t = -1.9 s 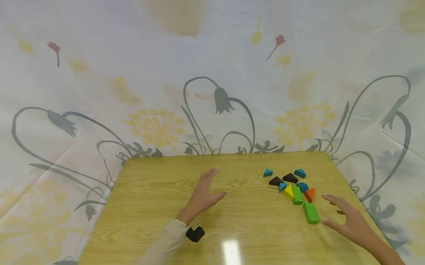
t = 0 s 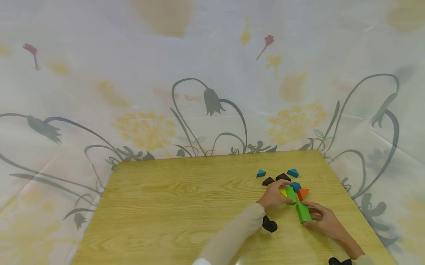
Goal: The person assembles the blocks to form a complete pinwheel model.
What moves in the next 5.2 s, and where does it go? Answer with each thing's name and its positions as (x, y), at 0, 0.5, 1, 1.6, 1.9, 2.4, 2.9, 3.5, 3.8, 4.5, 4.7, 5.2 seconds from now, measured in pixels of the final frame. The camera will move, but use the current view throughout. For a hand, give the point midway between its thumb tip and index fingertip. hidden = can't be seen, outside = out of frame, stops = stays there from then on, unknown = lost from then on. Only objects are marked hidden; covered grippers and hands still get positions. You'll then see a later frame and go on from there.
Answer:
green rectangular block: (291, 194) (292, 195) (294, 199) (289, 193) (273, 188) (244, 185) (227, 189) (218, 213) (218, 225) (221, 241) stops
green rectangular block: (303, 213) (304, 214) (303, 214) (303, 215) (302, 214) (302, 215) (302, 215) (301, 213) (300, 213) (298, 213) (294, 213) (275, 208)
left hand: (293, 191) (294, 193) (295, 199) (294, 194) (277, 188) (247, 185) (230, 188) (221, 213) (221, 226) (224, 243) stops
right hand: (302, 211) (303, 211) (303, 212) (302, 212) (300, 211) (299, 212) (299, 213) (299, 211) (298, 211) (296, 211) (292, 210) (274, 204)

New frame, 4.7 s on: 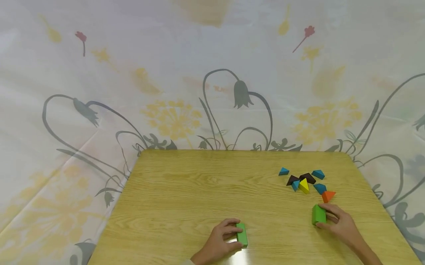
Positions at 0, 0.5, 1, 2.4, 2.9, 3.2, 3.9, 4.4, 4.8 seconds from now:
green rectangular block: (319, 215) (299, 207) (277, 203) (241, 215) stops
left hand: (244, 236) (243, 235) (243, 235) (243, 235) (243, 235) (243, 234) (246, 227) stops
right hand: (317, 212) (298, 203) (276, 201) (240, 213) (240, 214) (240, 214) (252, 205) (276, 189) (288, 184)

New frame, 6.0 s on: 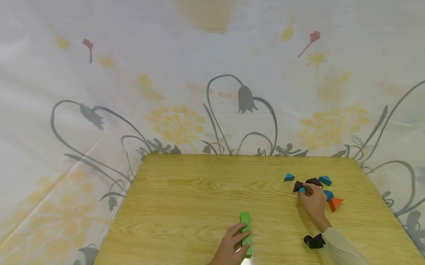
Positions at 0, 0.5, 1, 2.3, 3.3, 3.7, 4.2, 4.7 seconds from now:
small blue triangular block: (302, 191) (302, 190) (302, 194) (258, 199) (244, 208) stops
right hand: (302, 187) (300, 187) (299, 191) (258, 197) (243, 206) stops

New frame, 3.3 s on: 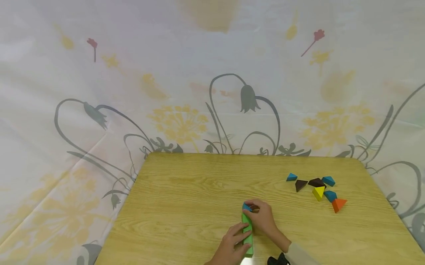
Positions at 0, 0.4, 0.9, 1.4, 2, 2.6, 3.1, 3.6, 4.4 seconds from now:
right hand: (245, 206) (244, 207) (245, 209) (245, 209) (250, 208) (273, 198) (295, 193) (317, 194) (336, 200)

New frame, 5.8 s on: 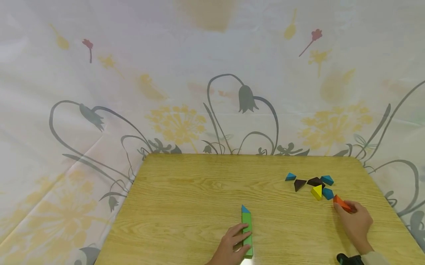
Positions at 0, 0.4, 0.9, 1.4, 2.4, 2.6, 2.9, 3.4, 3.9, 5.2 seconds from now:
orange triangular block: (341, 203) (339, 206) (323, 202) (298, 196) (266, 194) (261, 197) (256, 201) (251, 205) stops
right hand: (342, 202) (341, 205) (324, 200) (300, 195) (269, 193) (263, 196) (258, 199) (253, 203) (251, 204) (247, 206)

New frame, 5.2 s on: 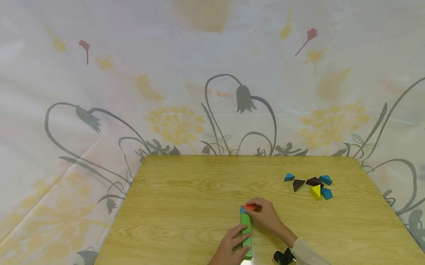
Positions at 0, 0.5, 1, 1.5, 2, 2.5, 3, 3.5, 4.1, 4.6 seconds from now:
right hand: (246, 206) (246, 206) (259, 201) (280, 196) (303, 191) (323, 191) (333, 191) (328, 190) (327, 195) (323, 200)

